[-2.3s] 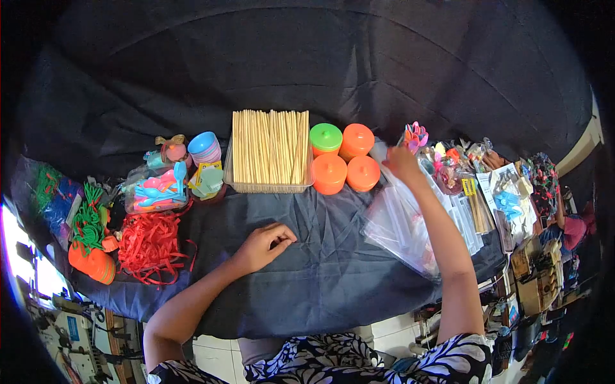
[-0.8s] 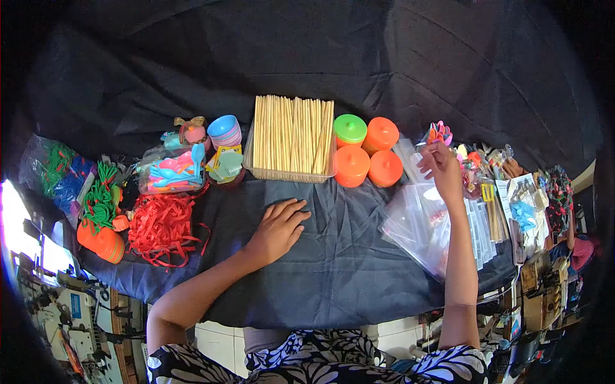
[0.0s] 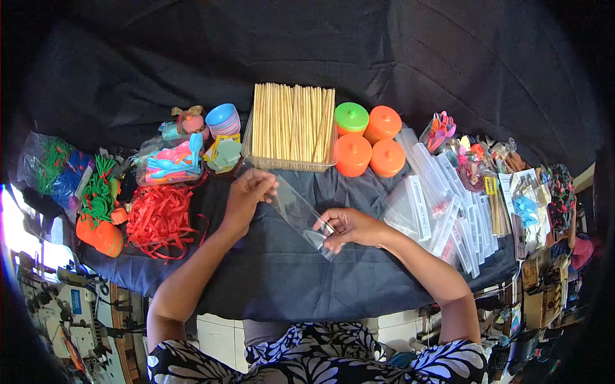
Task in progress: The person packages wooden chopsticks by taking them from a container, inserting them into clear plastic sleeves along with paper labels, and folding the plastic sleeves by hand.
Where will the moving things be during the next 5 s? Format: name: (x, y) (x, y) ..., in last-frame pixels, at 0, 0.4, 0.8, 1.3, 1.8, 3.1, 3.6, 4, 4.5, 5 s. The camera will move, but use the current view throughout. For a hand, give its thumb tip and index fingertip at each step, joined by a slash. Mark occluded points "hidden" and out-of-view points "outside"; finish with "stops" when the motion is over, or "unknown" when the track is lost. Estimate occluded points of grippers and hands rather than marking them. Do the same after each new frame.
clear plastic sleeve: (296, 211) (293, 209) (289, 204) (302, 231) stops
wooden chopstick: hidden hidden hidden hidden hidden (342, 220) (342, 249) (339, 249) stops
left hand: (271, 180)/(273, 180) (267, 179)/(269, 179) (266, 177)/(266, 175) (299, 221)/(303, 208) (300, 231)/(305, 220) (270, 177)/(274, 169) (291, 110)/(298, 97) (298, 91)/(303, 82) (321, 91)/(321, 86) (328, 95)/(328, 82)
right hand: (325, 245)/(315, 231) (323, 239)/(321, 236) (320, 231)/(321, 236) (314, 240)/(322, 243) (327, 140)/(327, 133) (334, 153)/(335, 150) (327, 198)/(327, 198) stops

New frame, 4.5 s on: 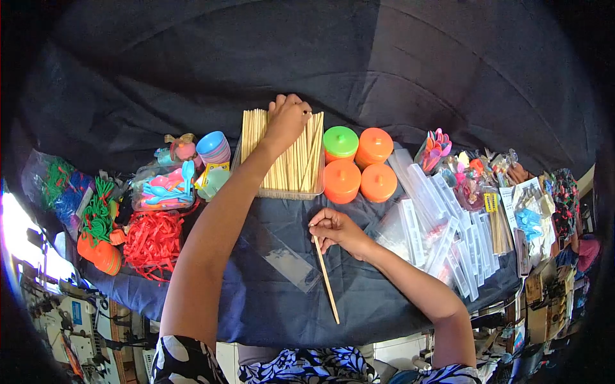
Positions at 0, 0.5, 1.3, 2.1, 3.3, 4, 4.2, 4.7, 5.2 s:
wooden chopstick: hidden (322, 155) (327, 151) (302, 145) (318, 145) (283, 211) (300, 252) (285, 253) (306, 258)
left hand: (308, 117)/(309, 111) (313, 121)/(313, 107) (325, 165)/(317, 153) (300, 139)/(300, 133) (319, 113)/(321, 105) (274, 236)/(273, 230) (289, 298)/(292, 299) (269, 268)/(264, 260) (285, 215)/(281, 208)

